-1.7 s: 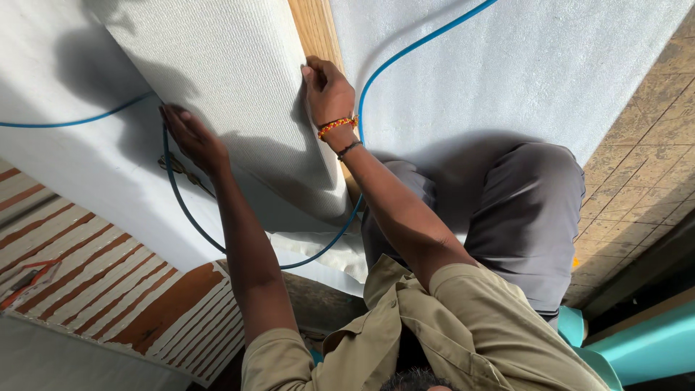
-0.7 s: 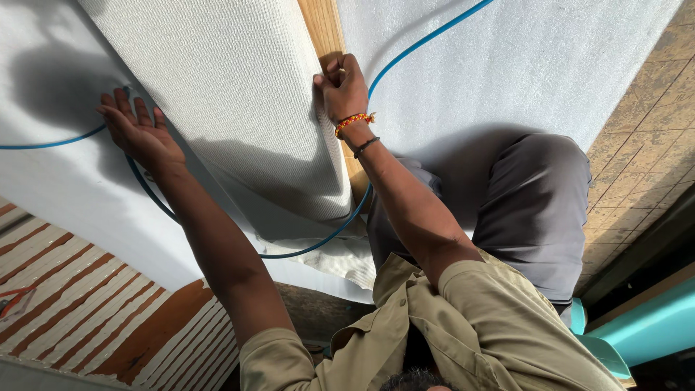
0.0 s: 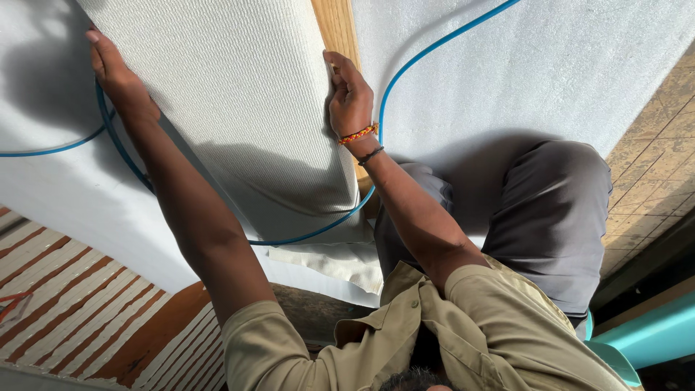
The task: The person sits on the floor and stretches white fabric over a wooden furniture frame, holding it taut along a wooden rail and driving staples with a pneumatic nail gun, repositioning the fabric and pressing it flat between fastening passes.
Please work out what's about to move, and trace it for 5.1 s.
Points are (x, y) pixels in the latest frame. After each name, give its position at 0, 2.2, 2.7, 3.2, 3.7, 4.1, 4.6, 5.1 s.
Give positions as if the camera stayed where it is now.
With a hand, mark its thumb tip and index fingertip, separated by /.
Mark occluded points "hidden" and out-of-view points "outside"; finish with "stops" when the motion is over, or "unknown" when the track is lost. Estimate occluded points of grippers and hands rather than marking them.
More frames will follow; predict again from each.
gray and red pneumatic staple gun: hidden outside (416, 6) outside (385, 24) (378, 22) outside outside
white textured fabric: (228, 96) (227, 72) (205, 23) (198, 9) (207, 28) (208, 32) (223, 48) (250, 96)
blue air hose: (266, 243) (266, 230) (201, 249) (233, 231) (244, 239) (243, 241) (245, 239) (280, 283)
left hand: (84, 44)/(88, 17) (315, 67)/(283, 35) (324, 64)/(294, 30) (331, 56)/(298, 16) (342, 60)/(304, 35) (335, 68)/(298, 36) (324, 69)/(295, 37) (329, 58)/(295, 25)
right hand: (344, 82)/(328, 55) outside (420, 49)/(400, 74) (383, 36)/(360, 59) (395, 61)/(371, 85) (389, 59)/(368, 82) (568, 21)/(542, 49) (640, 27)/outside

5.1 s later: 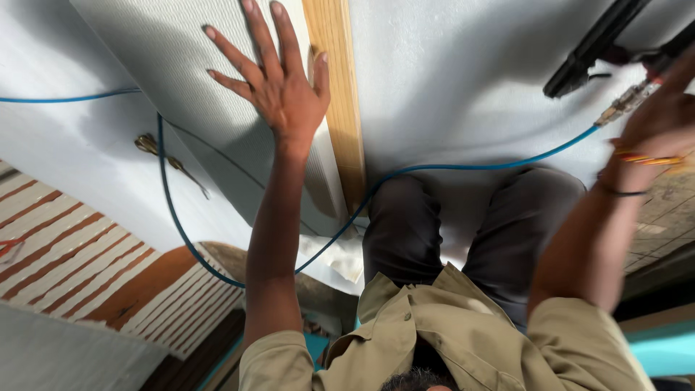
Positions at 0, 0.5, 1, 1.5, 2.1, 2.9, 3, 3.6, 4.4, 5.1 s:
gray and red pneumatic staple gun: (641, 33) (590, 215) (590, 215) (590, 215) (590, 215) hidden hidden hidden hidden (379, 99)
white textured fabric: (228, 92) (246, 100) (249, 61) (249, 57) (251, 93) (238, 94) (240, 99) (241, 108) (225, 76) (207, 64)
blue air hose: (239, 285) (256, 287) (256, 287) (256, 287) (256, 287) (256, 287) (256, 287) (256, 287) (243, 259) (231, 230)
left hand: (318, 56)/(278, 25) (190, 88)/(152, 71) (181, 96)/(191, 81) (173, 83)/(186, 62) (131, 43)/(133, 21) (263, 61)/(228, 17) (279, 69)/(246, 27) (313, 84)/(313, 56) (319, 99)/(314, 70) (332, 104)/(319, 77)
right hand: (646, 73)/(687, 47) (328, 98)/(337, 97) (336, 75)/(345, 77) (342, 78)/(340, 76) (337, 83)/(343, 80) (338, 94)/(328, 73) (339, 96)/(329, 75) (321, 98)/(319, 84) unknown

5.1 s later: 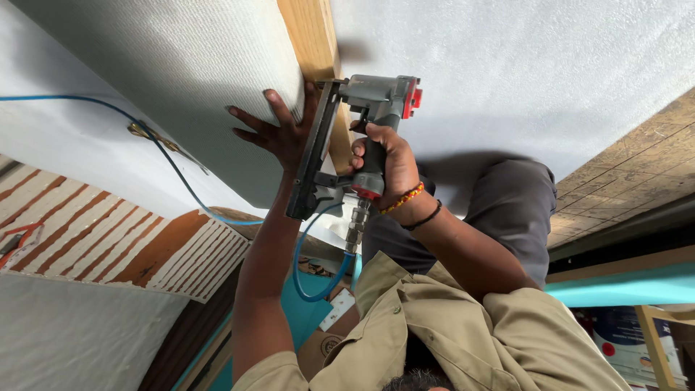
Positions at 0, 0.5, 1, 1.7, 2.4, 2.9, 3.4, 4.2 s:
gray and red pneumatic staple gun: (363, 128) (344, 119) (381, 130) (348, 133) (546, 96) hidden hidden hidden
white textured fabric: (195, 76) (199, 73) (197, 78) (204, 82) (221, 96) (246, 140) (255, 134) (248, 125)
blue air hose: (239, 223) (241, 224) (245, 228) (245, 222) (253, 240) (267, 254) (276, 263) (276, 263)
left hand: (320, 99)/(306, 81) (325, 112)/(301, 107) (320, 103)/(302, 81) (322, 111)/(288, 94) (312, 101)/(280, 83) (308, 80)/(283, 63) unknown
right hand: (373, 126)/(358, 126) (359, 115)/(346, 122) (395, 130)/(378, 130) (362, 130)/(348, 136) (553, 118)/(534, 116) unknown

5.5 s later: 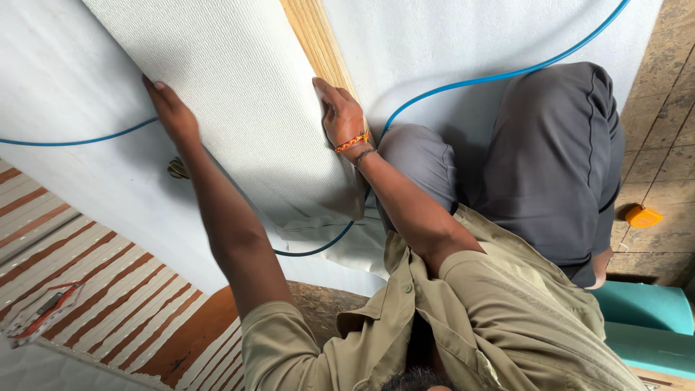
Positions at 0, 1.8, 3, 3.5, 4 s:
gray and red pneumatic staple gun: hidden hidden (344, 71) (362, 94) (348, 94)
white textured fabric: (244, 98) (228, 81) (213, 72) (220, 68) (221, 75)
blue air hose: (282, 253) hidden (245, 183) (253, 193) (253, 196)
left hand: (153, 77)/(135, 69) (319, 103)/(304, 71) (327, 96)/(301, 67) (319, 94)/(284, 72) (331, 99)/(287, 72)

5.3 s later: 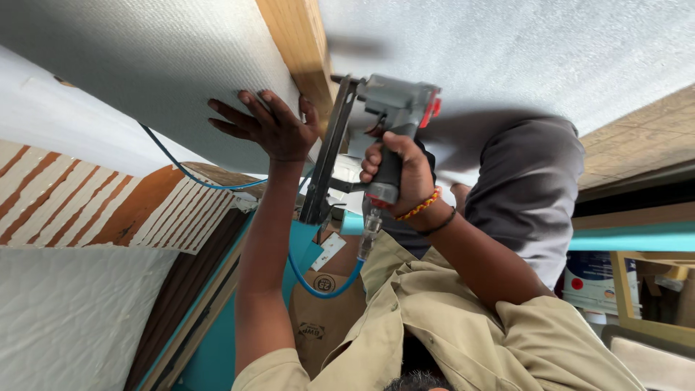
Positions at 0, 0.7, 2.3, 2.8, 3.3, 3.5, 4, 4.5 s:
gray and red pneumatic staple gun: (378, 130) (342, 137) (649, 39) hidden hidden hidden hidden hidden
white textured fabric: (168, 60) (168, 72) (170, 77) (213, 112) (234, 119) (227, 112) (195, 86) (192, 77)
blue air hose: (230, 188) (228, 188) (214, 228) (227, 225) (237, 224) stops
left hand: (301, 96)/(265, 95) (301, 101)/(265, 95) (301, 85)/(264, 83) (292, 76)/(250, 69) (273, 59)/(240, 54) (279, 42)/(230, 24) (280, 37)/(230, 24) (108, 68)/(39, 37)
right hand: (385, 132)/(371, 137) (352, 133)/(338, 137) outside unknown

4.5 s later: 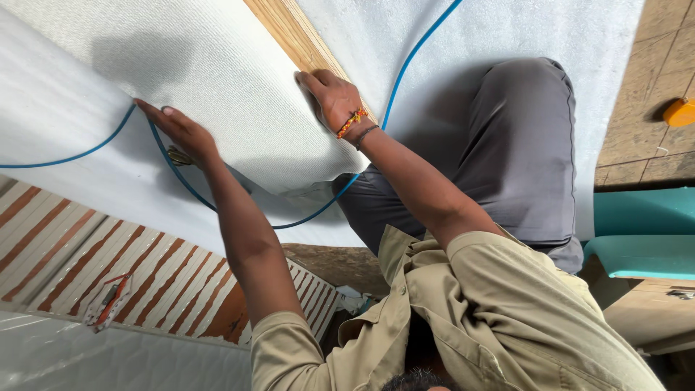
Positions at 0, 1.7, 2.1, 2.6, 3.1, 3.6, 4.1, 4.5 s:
gray and red pneumatic staple gun: hidden hidden (370, 69) (332, 75) (353, 88) (343, 92) (415, 121) (432, 171)
white textured fabric: (217, 87) (197, 72) (195, 67) (189, 62) (195, 64) (196, 67) (212, 89) (234, 108)
blue air hose: (277, 227) hidden (216, 193) (214, 197) (216, 199) (220, 202) (238, 213) (237, 224)
left hand: (166, 102)/(129, 90) (311, 89)/(271, 70) (313, 86)/(274, 69) (311, 80)/(271, 61) (312, 78)/(272, 68) (316, 80)/(272, 68) (316, 84)/(271, 68) (196, 115)/(158, 107)

